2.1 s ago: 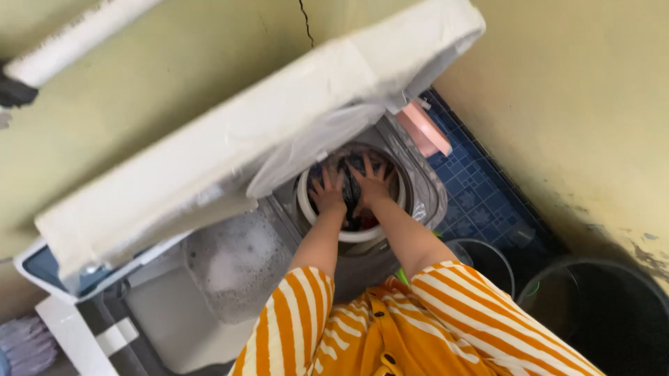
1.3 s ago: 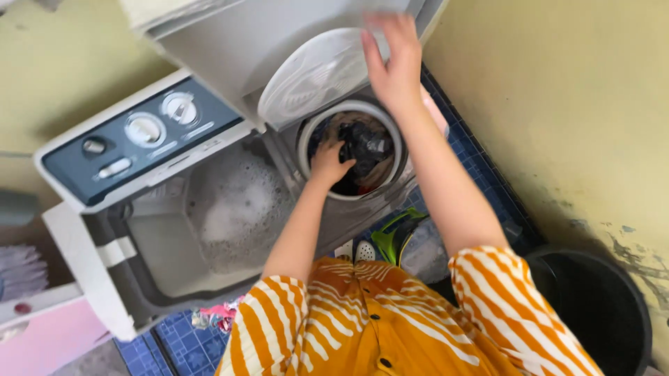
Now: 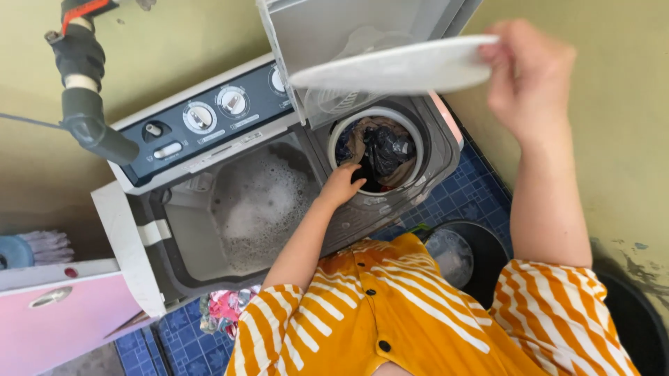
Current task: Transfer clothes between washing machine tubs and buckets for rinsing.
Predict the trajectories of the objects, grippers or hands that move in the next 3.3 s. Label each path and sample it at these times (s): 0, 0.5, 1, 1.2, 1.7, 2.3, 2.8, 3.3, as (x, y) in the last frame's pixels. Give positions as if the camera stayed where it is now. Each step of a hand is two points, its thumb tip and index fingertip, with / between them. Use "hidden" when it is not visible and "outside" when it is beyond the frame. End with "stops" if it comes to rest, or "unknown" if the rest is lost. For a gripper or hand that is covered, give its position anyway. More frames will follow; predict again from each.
round perforated spinner cap: (395, 66) (361, 136) (371, 148) (367, 149) (361, 148) (364, 163) (367, 164) (365, 171)
left hand: (365, 181)/(359, 166) (351, 171)/(346, 159) (345, 188)/(342, 166) (345, 192)/(341, 165) (349, 180)/(349, 160) (358, 203)/(347, 167) (371, 201)/(351, 161) (358, 197)/(351, 167)
right hand: (505, 50)/(490, 49) (382, 153)/(369, 143) (373, 176)/(346, 170) (374, 176)/(346, 170) (371, 194)/(348, 176) (371, 197)/(373, 142) (379, 184)/(377, 140) (366, 189)/(372, 156)

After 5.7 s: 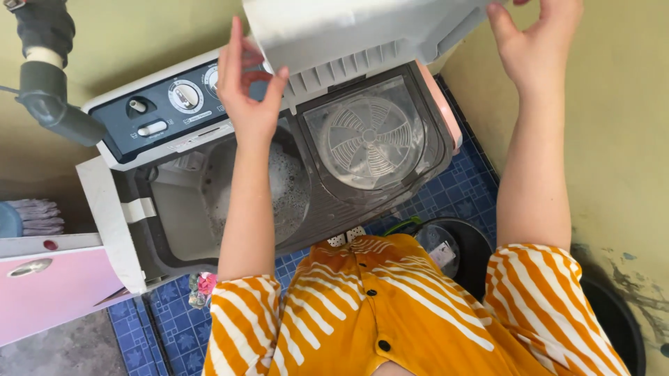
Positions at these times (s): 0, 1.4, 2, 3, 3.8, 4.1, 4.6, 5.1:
white outer spinner lid: (371, 31) (389, 125) (382, 156) stops
white spin timer knob: hidden (334, 32) (331, 54) (328, 64) (324, 64) (313, 58) (313, 56) outside
left hand: (285, 68)/(237, 21) (355, 175)/(362, 162) (351, 160)/(345, 146) (347, 154)/(333, 129) (319, 131)/(311, 119) (319, 73)/(310, 58) (312, 66)/(320, 57) (284, 185)/(279, 174)
right hand: (496, 18)/(517, 2) (414, 121)/(416, 112) (328, 53)/(337, 61) (365, 122)/(368, 105) (332, 50)/(335, 78) (339, 87)/(343, 96) (343, 109)/(345, 102) (292, 178)/(292, 171)

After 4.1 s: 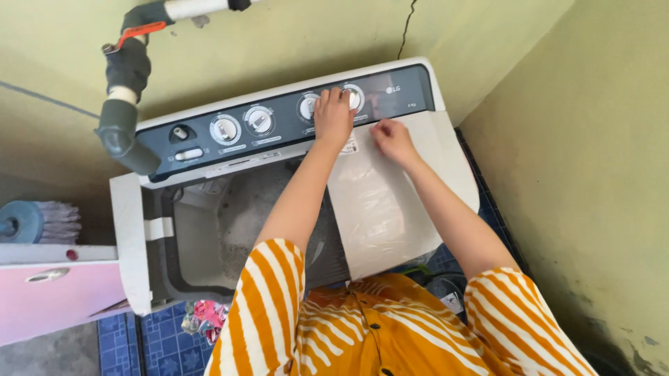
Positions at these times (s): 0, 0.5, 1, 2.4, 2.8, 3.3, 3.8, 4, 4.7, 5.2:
white spin timer knob: (352, 99) (353, 98) (380, 40) stops
black laundry bucket: (223, 331) (223, 331) (223, 331) (265, 319) (277, 311) outside outside outside (285, 346) (279, 344)
bunch of pink clothes with white straps: hidden hidden hidden (268, 309) (279, 305) (272, 366) outside outside (285, 331) (278, 335)
bunch of pink clothes with striped sock: hidden hidden hidden (246, 317) (260, 311) (248, 375) outside outside (244, 284) (237, 283)
green floral garment: hidden hidden hidden (231, 324) (242, 320) outside outside outside (207, 267) (209, 262)
left hand: (354, 112)/(348, 98) (349, 105)/(357, 98) (307, 214)/(304, 203) (258, 347)/(249, 358) (266, 341)/(261, 343) outside outside outside (186, 361)/(200, 323) (178, 333)/(199, 302)
right hand: (371, 127)/(374, 135) (373, 148)/(376, 142) (316, 209)/(317, 202) (258, 293)/(266, 273) (280, 284)/(288, 268) (273, 338)/(273, 320) outside/(233, 348) outside/(230, 342) (343, 291)/(337, 271) (344, 291)/(335, 268)

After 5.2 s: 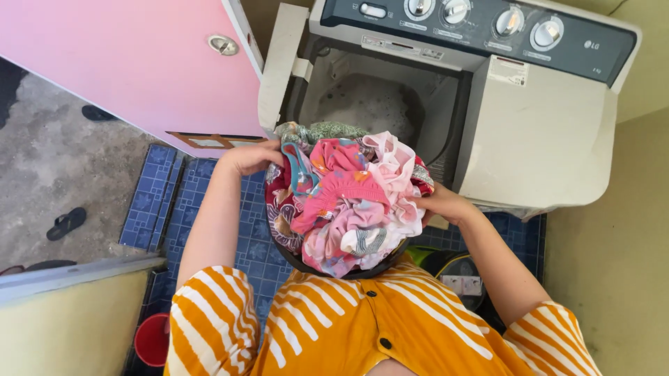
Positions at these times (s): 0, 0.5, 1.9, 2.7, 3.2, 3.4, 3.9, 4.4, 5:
black laundry bucket: (343, 211) (341, 210) (334, 208) (335, 210) (330, 209) stops
bunch of pink clothes with white straps: (361, 196) (362, 195) hidden (499, 151) stops
bunch of pink clothes with striped sock: (334, 157) (334, 156) (330, 172) (333, 172) (308, 175) (313, 176) (543, 95) (500, 111) (500, 111)
bunch of white and turquoise clothes: hidden hidden (362, 215) (364, 216) (347, 229) (346, 228) (350, 216) (347, 217) (331, 194)
red batik garment: (280, 209) (289, 222) (287, 218) (289, 219) (287, 220) (283, 223) (305, 185) (304, 186) (288, 223)
green floral garment: (322, 133) (335, 131) (329, 128) hidden hidden hidden (308, 148) (302, 147) (311, 138)
dusty pink towel: hidden hidden hidden hidden hidden hidden (325, 264) (324, 262) (316, 252)
left hand: (284, 166)/(299, 157) (331, 132)/(316, 142) (321, 132)/(324, 130) (324, 132)/(324, 133) (314, 94)/(338, 137) (309, 98)/(328, 137) (310, 101)/(330, 139) (309, 102)/(327, 139) (304, 100)/(323, 137)
right hand: (407, 200)/(401, 187) (417, 184)/(412, 132) unknown

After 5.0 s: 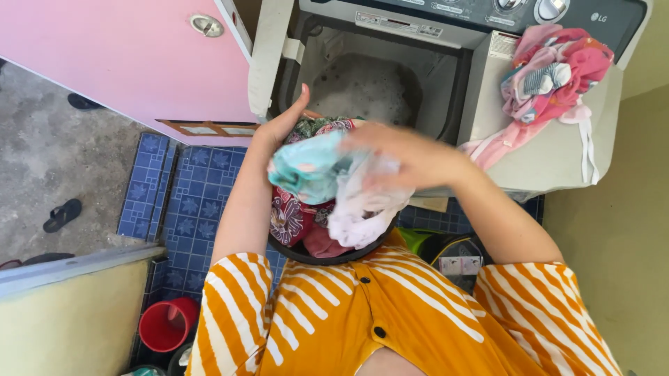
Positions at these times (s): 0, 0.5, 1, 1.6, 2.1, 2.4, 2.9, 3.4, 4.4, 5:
bunch of white and turquoise clothes: (343, 183) (343, 187) (534, 68) (549, 90) stops
red batik garment: (295, 214) (291, 217) (330, 179) (333, 180) (316, 173) (381, 88) (330, 107) stops
green floral garment: (314, 125) (301, 135) (293, 144) (298, 141) (298, 164) (298, 175) (311, 173) (310, 170) (376, 101) (383, 97)
dusty pink towel: (324, 242) (327, 244) (336, 242) (341, 244) (338, 236) (341, 235) (332, 232) (331, 231) (331, 216) (330, 211)
pastel floral garment bunched with pink cloth: hidden hidden hidden hidden hidden hidden hidden hidden (359, 182) (324, 156)
left hand: (306, 86)/(326, 124) (302, 90)/(323, 125) (299, 91)/(320, 125) (296, 93)/(319, 127) (285, 97)/(314, 123) (292, 110)/(300, 117) (286, 101)/(312, 126) (282, 98)/(313, 126) (285, 107)/(296, 119) (293, 113)/(305, 129)
right hand: (377, 173)/(357, 137) (384, 215)/(364, 192) (585, 84)/(599, 35) (425, 112)/(441, 68) (352, 153)/(341, 132) (448, 53)/(458, 31) (375, 112)/(373, 84) (308, 186)/(293, 156) (410, 66)/(430, 36) (358, 108)/(360, 90)

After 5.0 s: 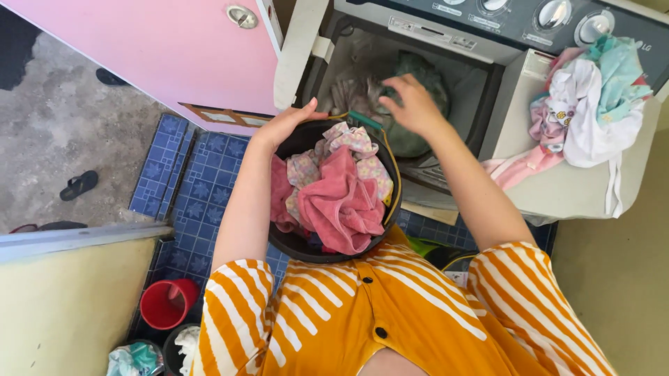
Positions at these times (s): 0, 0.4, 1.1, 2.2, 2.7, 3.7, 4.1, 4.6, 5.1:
black laundry bucket: (332, 191) (332, 194) (324, 208) (328, 203) (323, 206) (302, 217) (302, 218) (301, 213) (342, 186)
dusty pink towel: (340, 204) (338, 210) (515, 76) hidden (427, 130) stops
pastel floral garment bunched with pink cloth: (340, 148) (334, 148) (342, 148) (420, 120) (453, 82) (404, 83) stops
small white cloth piece: hidden hidden hidden hidden hidden hidden (338, 142) (349, 116) hidden
left hand: (315, 102)/(325, 119) (320, 113)/(325, 123) (311, 143)/(312, 131) (306, 119)/(316, 132) (297, 128)/(307, 136) (263, 148)/(277, 158) (265, 149)/(278, 159) (274, 135)/(286, 145) (347, 97)/(351, 110)
right hand: (381, 103)/(385, 84) (343, 220)/(317, 182) (523, 44)/(567, 12) (483, 89)/(482, 67) (450, 88)/(478, 54) (332, 134)/(325, 128) (349, 145)/(348, 143) (360, 113)/(358, 109) (554, 55)/(575, 25)

